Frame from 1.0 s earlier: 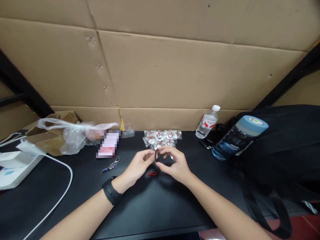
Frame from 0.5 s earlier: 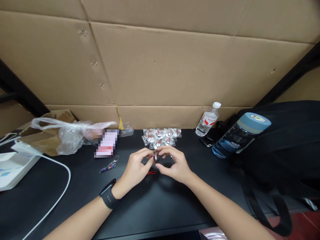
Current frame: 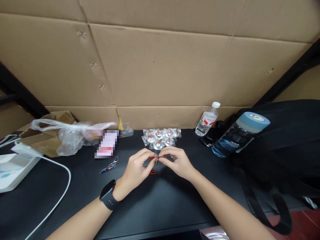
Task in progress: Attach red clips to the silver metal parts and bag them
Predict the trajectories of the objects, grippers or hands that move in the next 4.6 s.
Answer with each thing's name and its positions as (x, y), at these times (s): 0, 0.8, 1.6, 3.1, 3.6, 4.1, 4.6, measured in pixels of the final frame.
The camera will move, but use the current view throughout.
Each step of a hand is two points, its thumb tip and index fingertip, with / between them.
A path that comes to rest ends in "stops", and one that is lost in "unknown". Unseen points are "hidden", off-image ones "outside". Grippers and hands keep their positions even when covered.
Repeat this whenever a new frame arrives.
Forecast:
silver metal disc: (172, 156) (172, 156) (171, 164) (158, 158) (159, 158) (163, 161) (169, 163)
red clip: (152, 173) (152, 173) (156, 163) (157, 159) (155, 159) (165, 161) (173, 162)
left hand: (153, 159)/(156, 159) (153, 160)/(155, 150) (155, 164)/(154, 167) (155, 160)/(157, 161) (154, 162)/(158, 156) (154, 166)/(161, 153) (152, 158)/(157, 161)
right hand: (160, 160)/(159, 159) (166, 151)/(164, 151) (176, 170)/(168, 160) (156, 167)/(161, 162) (161, 161)/(159, 161) (168, 159)/(169, 162) (171, 170)/(168, 163)

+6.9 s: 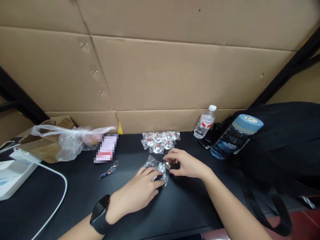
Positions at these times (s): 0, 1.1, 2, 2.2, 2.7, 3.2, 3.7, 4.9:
silver metal disc: (168, 163) (160, 166) hidden hidden (157, 162) (157, 162) (157, 161) (179, 147)
silver metal disc: (170, 163) (160, 166) hidden hidden (157, 162) (157, 162) (157, 161) (179, 147)
red clip: (170, 161) (159, 165) hidden hidden hidden hidden hidden hidden
small clear plastic bag: (156, 168) (154, 166) (159, 170) (158, 162) (157, 163) (156, 164) (157, 161) (180, 146)
left hand: (156, 191)/(167, 186) (153, 185)/(165, 179) (153, 171)/(153, 171) (153, 165)/(153, 168) (152, 166)/(150, 173) (152, 164)/(155, 163) (152, 164)/(154, 164) (144, 158)/(146, 158)
right hand: (172, 172)/(164, 162) (162, 171)/(160, 162) (163, 169)/(161, 167) (164, 163)/(165, 164) (164, 163)/(166, 161) (162, 166)/(155, 160) (162, 163)/(158, 157) (185, 145)/(183, 141)

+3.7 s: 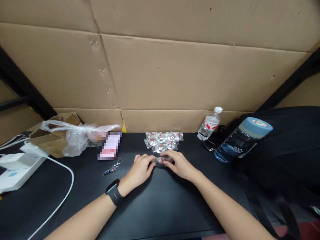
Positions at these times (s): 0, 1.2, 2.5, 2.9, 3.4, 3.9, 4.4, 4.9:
silver metal disc: (159, 161) (182, 148) (183, 145) (183, 145) (183, 145) hidden hidden hidden
silver metal disc: (159, 161) (182, 148) (183, 145) (183, 145) (183, 145) hidden hidden hidden
small clear plastic bag: (159, 161) (183, 147) stops
small clear plastic bag: (160, 148) (160, 148) (160, 148) (160, 148) (160, 148) (163, 151) (166, 158) (165, 151)
silver metal disc: hidden (160, 149) (160, 149) (160, 149) (160, 149) (163, 151) (165, 159) (168, 169)
silver metal disc: hidden hidden hidden hidden hidden (162, 155) (165, 164) (167, 176)
left hand: (154, 163)/(157, 163) (146, 157)/(149, 157) (148, 154)/(142, 142) (150, 150)/(143, 139) (149, 148)/(143, 136) (157, 157)/(161, 148) (163, 153)/(162, 150) (159, 150)/(157, 140)
right hand: (164, 163)/(161, 157) (188, 146)/(186, 141) (180, 151)/(190, 140) (179, 150)/(189, 139) (179, 147)/(188, 136) (167, 157)/(164, 146) (169, 149)/(168, 152) (170, 149)/(172, 140)

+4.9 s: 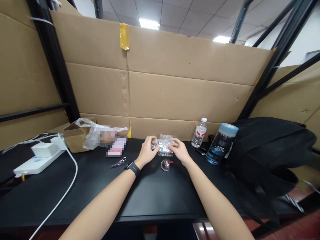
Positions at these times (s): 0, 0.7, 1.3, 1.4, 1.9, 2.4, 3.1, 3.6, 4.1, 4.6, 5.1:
small clear plastic bag: (164, 145) (136, 138) stops
silver metal disc: (166, 165) (173, 169) (169, 150) (167, 149) (166, 149) (176, 160) (175, 163) stops
silver metal disc: (165, 166) (165, 166) (165, 166) (165, 166) (165, 166) (165, 165) (165, 161) (163, 148) (167, 151) (169, 150) (174, 162)
red clip: (170, 162) (170, 162) (170, 162) (170, 162) (170, 162) (164, 165) hidden hidden hidden (162, 152) (158, 158)
left hand: (159, 147)/(157, 139) (135, 146)/(139, 144) (166, 151)/(167, 149) (167, 150)/(168, 149) (163, 150)/(164, 152) (161, 163)/(166, 161) (166, 161)/(165, 162) (163, 149)/(163, 146) (165, 154)/(167, 152) (162, 153)/(163, 154) (158, 159)/(157, 159)
right hand: (168, 147)/(170, 141) (176, 176)/(171, 164) (170, 154)/(168, 146) (168, 152)/(167, 145) (164, 156)/(162, 146) (177, 166)/(175, 159) (171, 167)/(167, 154) (162, 155)/(162, 145) (167, 156)/(165, 148) (169, 157)/(166, 149) (176, 169)/(172, 160)

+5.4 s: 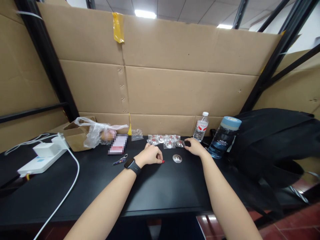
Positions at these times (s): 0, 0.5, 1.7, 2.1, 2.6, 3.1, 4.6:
small clear plastic bag: (180, 144) (178, 143) (166, 144) stops
left hand: (161, 161)/(161, 162) (169, 161)/(166, 163) (162, 139)/(163, 149) (165, 143)/(165, 147) (163, 143)/(163, 143) (162, 145)/(165, 145) (165, 148)/(169, 147)
right hand: (185, 147)/(184, 141) (182, 147)/(181, 143) (169, 144)/(172, 145) (172, 140)/(175, 140) (174, 136)/(175, 139) (175, 135)/(175, 138) (173, 137)/(172, 139)

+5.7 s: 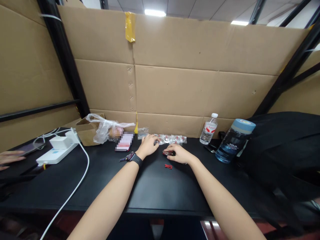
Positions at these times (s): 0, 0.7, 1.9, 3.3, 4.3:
silver metal disc: (167, 153) (173, 144) (175, 147) (173, 148) (179, 144)
left hand: (157, 143)/(159, 143) (172, 146)/(173, 147) (173, 154)/(175, 154) (169, 147)/(170, 148) (176, 150)/(177, 152)
right hand: (168, 157)/(163, 153) (169, 152)/(170, 141) (174, 156)/(172, 145) (169, 154)/(167, 145) (176, 154)/(173, 141)

